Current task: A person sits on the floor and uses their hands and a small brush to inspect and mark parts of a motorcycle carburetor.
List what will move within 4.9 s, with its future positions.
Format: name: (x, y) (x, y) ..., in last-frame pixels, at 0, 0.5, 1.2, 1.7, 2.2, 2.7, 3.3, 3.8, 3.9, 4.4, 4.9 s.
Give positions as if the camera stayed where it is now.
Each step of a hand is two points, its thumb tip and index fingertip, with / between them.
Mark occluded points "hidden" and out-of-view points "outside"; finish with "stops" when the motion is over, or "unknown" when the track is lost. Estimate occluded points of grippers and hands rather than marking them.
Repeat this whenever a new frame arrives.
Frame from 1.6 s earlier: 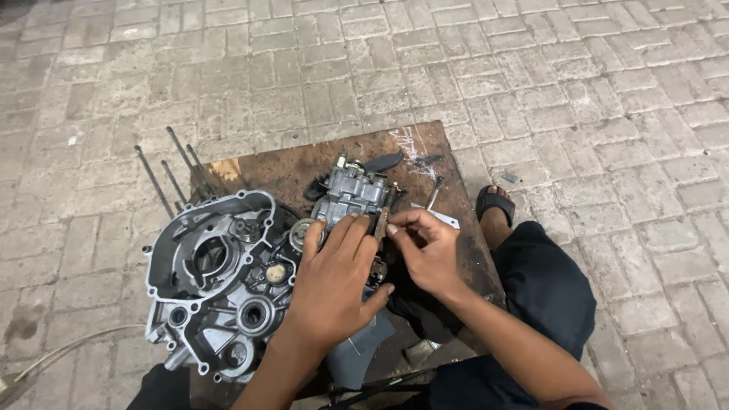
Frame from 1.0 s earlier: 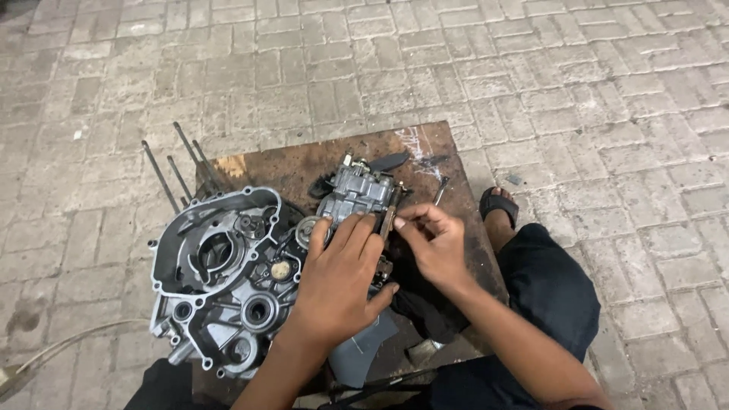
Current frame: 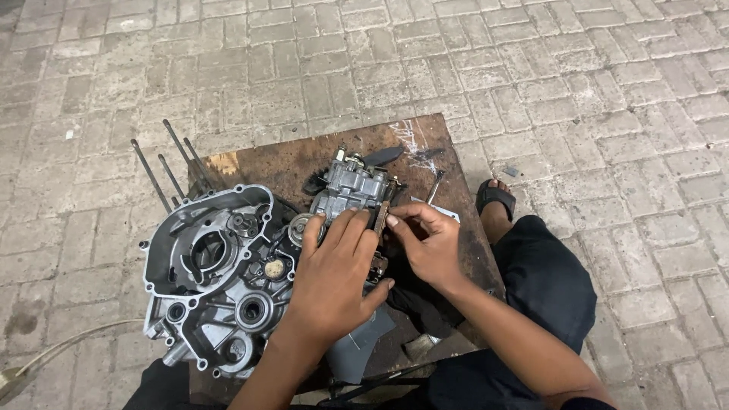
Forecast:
small scrap of sandpaper: (388, 216) (391, 206) (384, 226) (386, 227) (400, 202) (396, 211) stops
right hand: (392, 222)/(391, 217) (395, 209)/(396, 210) (391, 230)/(390, 229) (392, 230)/(391, 229) (407, 203)/(408, 205) (400, 213)/(402, 199) (394, 214)/(394, 205) (396, 211)/(398, 203) (396, 211)/(396, 202) (397, 217)/(395, 210) (398, 215)/(394, 212)

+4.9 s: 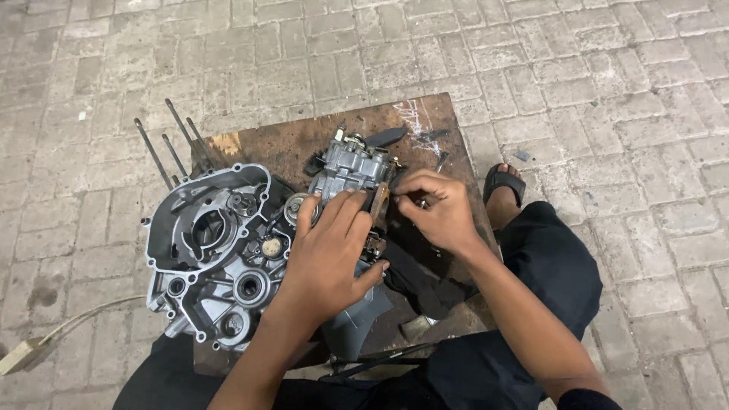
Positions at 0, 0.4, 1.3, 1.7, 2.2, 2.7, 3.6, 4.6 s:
small scrap of sandpaper: (394, 195) (394, 199) (399, 191) (388, 195) (381, 205) (378, 207) (391, 206) (386, 231)
left hand: (386, 267)/(365, 227) (385, 266)/(366, 227) (382, 259)/(367, 218) (388, 232)/(362, 222) (374, 223)/(366, 221) (364, 228)/(365, 220) (371, 227)/(364, 216) (378, 225)/(363, 214)
right hand: (400, 200)/(396, 196) (400, 197)/(395, 198) (406, 198)/(400, 183) (393, 195)/(394, 191) (386, 201)/(385, 197) (386, 205)/(384, 200) (395, 207)/(393, 200) (387, 239)/(385, 225)

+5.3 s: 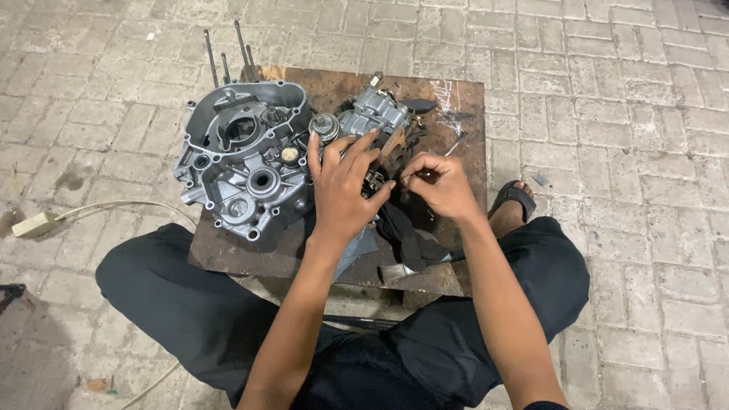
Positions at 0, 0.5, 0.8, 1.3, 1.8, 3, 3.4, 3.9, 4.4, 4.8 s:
small scrap of sandpaper: (402, 180) (401, 179) (397, 177) (397, 172) (390, 161) (398, 164) (398, 163) (392, 169) stops
right hand: (407, 183)/(406, 180) (408, 183)/(401, 177) (402, 185)/(398, 174) (402, 174)/(401, 166) (395, 163)/(397, 155) (402, 163)/(413, 158) (405, 163)/(416, 159) (398, 169)/(411, 163) stops

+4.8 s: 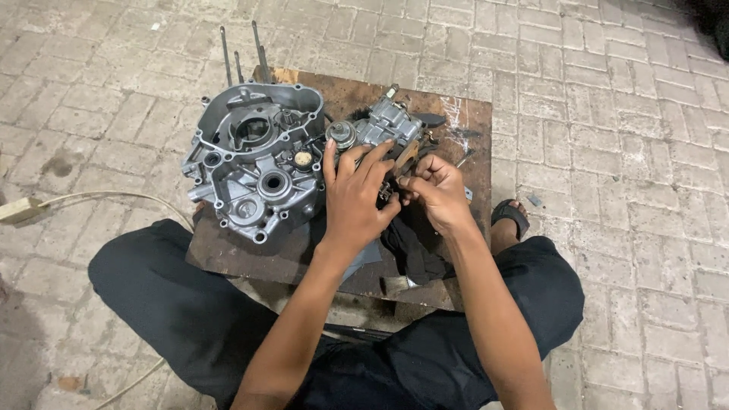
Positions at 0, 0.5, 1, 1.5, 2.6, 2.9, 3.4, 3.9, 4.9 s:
black cloth rag: (413, 244) (413, 244) (413, 244) (413, 244) (413, 244) (419, 247) (407, 178) (412, 184) (416, 184)
small scrap of sandpaper: (399, 180) (413, 166) (411, 172) (414, 185) hidden hidden hidden hidden hidden
left hand: (394, 191)/(393, 167) (377, 212)/(385, 176) (373, 206)/(388, 155) (369, 201)/(388, 150) stops
right hand: (404, 181)/(419, 175) (420, 168)/(418, 161) (415, 175)/(417, 172) (418, 189)/(422, 179) (418, 219)/(418, 216) (417, 232)/(417, 229) (396, 194)/(414, 182) (405, 178)/(419, 167) (420, 175)/(424, 165)

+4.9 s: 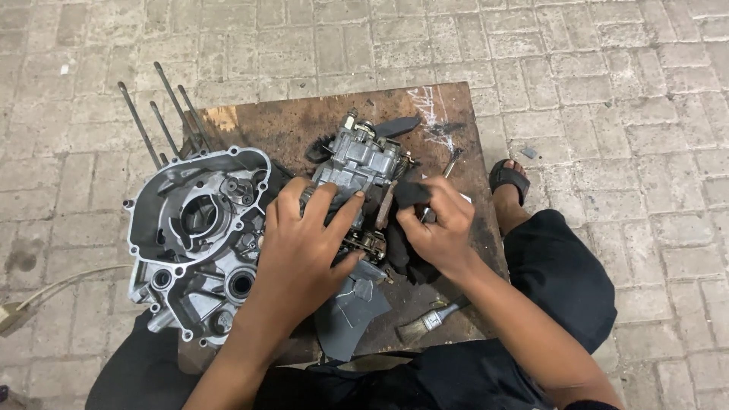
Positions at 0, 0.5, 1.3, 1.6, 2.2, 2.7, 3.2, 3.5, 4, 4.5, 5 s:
black cloth rag: (406, 230) (407, 232) (396, 252) (403, 239) (383, 252) (400, 231) (407, 232) (402, 232) (402, 227) (412, 239) (417, 241)
right hand: (406, 203)/(408, 192) (405, 204)/(408, 194) (386, 241)/(395, 248) (407, 201)/(412, 194) (381, 242)/(376, 232) (412, 209)/(414, 197) (380, 253)/(396, 234) (396, 233)/(399, 232) (394, 240)/(388, 198) (397, 202)/(389, 179) (404, 176)/(400, 180)

